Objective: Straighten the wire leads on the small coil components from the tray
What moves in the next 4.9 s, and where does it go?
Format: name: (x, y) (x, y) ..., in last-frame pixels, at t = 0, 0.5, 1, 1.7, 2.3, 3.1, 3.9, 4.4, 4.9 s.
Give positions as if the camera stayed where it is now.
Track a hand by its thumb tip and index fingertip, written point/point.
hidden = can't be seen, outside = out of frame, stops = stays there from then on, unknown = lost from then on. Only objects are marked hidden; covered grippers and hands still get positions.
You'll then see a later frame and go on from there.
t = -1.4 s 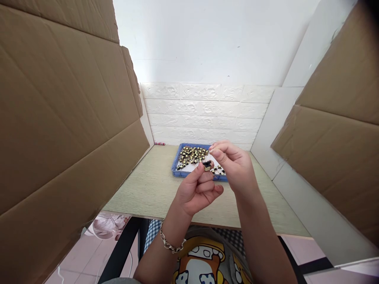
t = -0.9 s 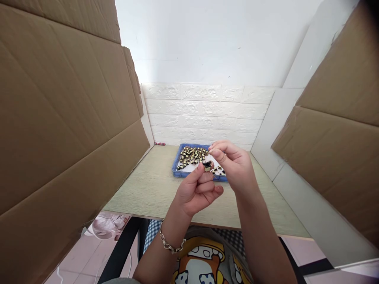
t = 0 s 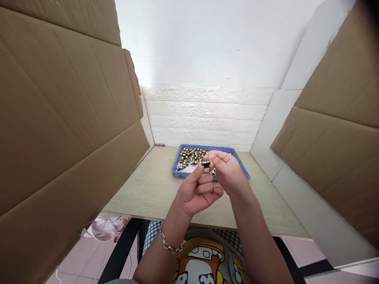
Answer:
small black and yellow coil with wire leads: (206, 167) (193, 158) (198, 161) (201, 162) (197, 163) (202, 168) (202, 157) (202, 152) (203, 149)
left hand: (201, 164)/(208, 167) (201, 161)/(196, 155) (201, 164)/(200, 156) (202, 165)/(203, 157) (201, 165)/(197, 158) (195, 163)/(207, 165) (200, 160)/(189, 146) (211, 154)/(200, 142) (208, 152)/(201, 140)
right hand: (207, 154)/(205, 161) (216, 149)/(212, 152) (206, 159)/(202, 157) (209, 163)/(206, 164) (209, 178)/(209, 180) (210, 155)/(202, 146) (210, 145)/(205, 151) (212, 145)/(206, 149) (213, 144)/(207, 145)

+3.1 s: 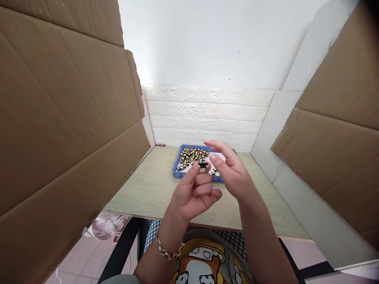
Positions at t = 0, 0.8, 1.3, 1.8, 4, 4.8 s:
small black and yellow coil with wire leads: (203, 167) (204, 157) (203, 152) (204, 149) (191, 166) (207, 174)
left hand: (197, 162)/(209, 165) (202, 160)/(191, 146) (212, 154)/(202, 143) (209, 152)/(203, 140) (197, 169)/(193, 156) (213, 179)/(209, 164)
right hand: (212, 155)/(203, 146) (211, 145)/(207, 151) (213, 145)/(207, 149) (214, 144)/(208, 145) (251, 163)/(235, 148) (217, 173)/(213, 180)

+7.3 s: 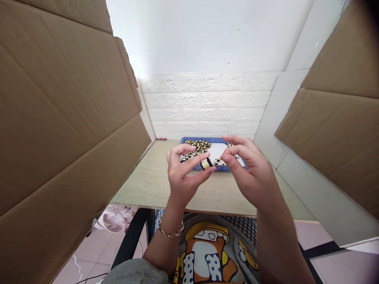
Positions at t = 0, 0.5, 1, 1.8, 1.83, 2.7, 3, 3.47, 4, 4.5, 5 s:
small black and yellow coil with wire leads: (206, 164) (204, 161) (205, 165) (197, 155) (197, 155) (198, 155) (199, 156) (201, 158) (203, 160) (201, 161) (202, 163)
left hand: (212, 166)/(209, 154) (210, 162)/(206, 151) (211, 164)/(205, 154) (203, 156)/(199, 146) (203, 156)/(199, 146) (204, 156)/(200, 145) (205, 158)/(202, 147) (207, 160)/(204, 149) (207, 161)/(205, 151) (207, 161)/(202, 152) (208, 166)/(207, 156)
right hand: (224, 155)/(222, 161) (223, 158)/(221, 164) (225, 161)/(223, 167) (223, 147)/(217, 146) (222, 147)/(216, 146) (221, 151)/(218, 154) (220, 149)/(214, 145) (215, 152)/(213, 159) (217, 153)/(214, 158) (215, 161)/(214, 166) (219, 164)/(215, 169)

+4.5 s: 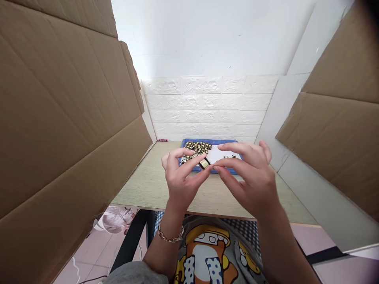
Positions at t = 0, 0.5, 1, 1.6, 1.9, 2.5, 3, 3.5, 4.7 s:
small black and yellow coil with wire leads: (204, 164) (205, 166) (204, 169) (207, 174) (207, 174) (205, 156) (205, 151) (203, 158) (204, 156)
left hand: (209, 164)/(205, 155) (211, 169)/(209, 159) (212, 177)/(211, 162) (215, 180)/(214, 164) (216, 181)/(215, 165) (210, 157)/(205, 147) (195, 149)/(217, 155) (193, 149)/(211, 159) (211, 158)/(206, 145)
right hand: (218, 164)/(217, 169) (222, 167)/(218, 172) (225, 175)/(219, 179) (217, 181)/(213, 184) (214, 180)/(210, 183) (223, 146)/(219, 150) (216, 139)/(213, 143) (213, 146)/(210, 149) (224, 146)/(220, 151)

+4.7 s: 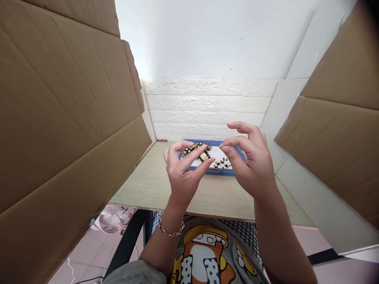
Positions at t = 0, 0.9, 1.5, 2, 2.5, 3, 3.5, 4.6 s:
small black and yellow coil with wire leads: (204, 156) (207, 158) (206, 158) (206, 158) (208, 161) (211, 163) (211, 167) (214, 189)
left hand: (211, 158)/(206, 146) (213, 159)/(209, 147) (213, 159)/(206, 150) (213, 160)/(207, 152) (216, 165)/(210, 154) (212, 168)/(211, 159) (210, 169)/(216, 164) (210, 187)/(216, 183)
right hand: (224, 147)/(220, 151) (215, 152)/(213, 155) (216, 152)/(214, 157) (215, 152)/(214, 157) (217, 152)/(215, 156) (215, 154)/(213, 157) (214, 159)/(212, 162) (213, 178)/(215, 184)

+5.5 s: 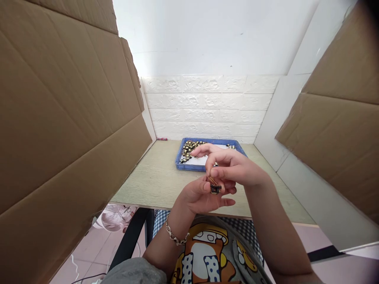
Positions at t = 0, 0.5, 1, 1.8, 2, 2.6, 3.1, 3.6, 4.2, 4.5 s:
small black and yellow coil with wire leads: (216, 189) (215, 146) (223, 144) (225, 148) (225, 147) (226, 149) (220, 148) (222, 154) (214, 154) (212, 136)
left hand: (211, 187)/(218, 191) (210, 139)/(220, 145) (217, 138)/(229, 141) (220, 143)/(228, 143) (221, 143)/(227, 144) (221, 144)/(228, 145) (212, 141)/(227, 145) (220, 151)/(226, 148) (220, 158)/(221, 154) (213, 133)/(215, 133)
right hand: (209, 173)/(208, 178) (240, 119)/(232, 125) (235, 139)/(228, 145) (234, 146)/(226, 149) (233, 146)/(225, 149) (232, 148)/(225, 151) (238, 148)/(226, 150) (229, 148)/(223, 146) (216, 148)/(212, 156) (232, 124)/(225, 126)

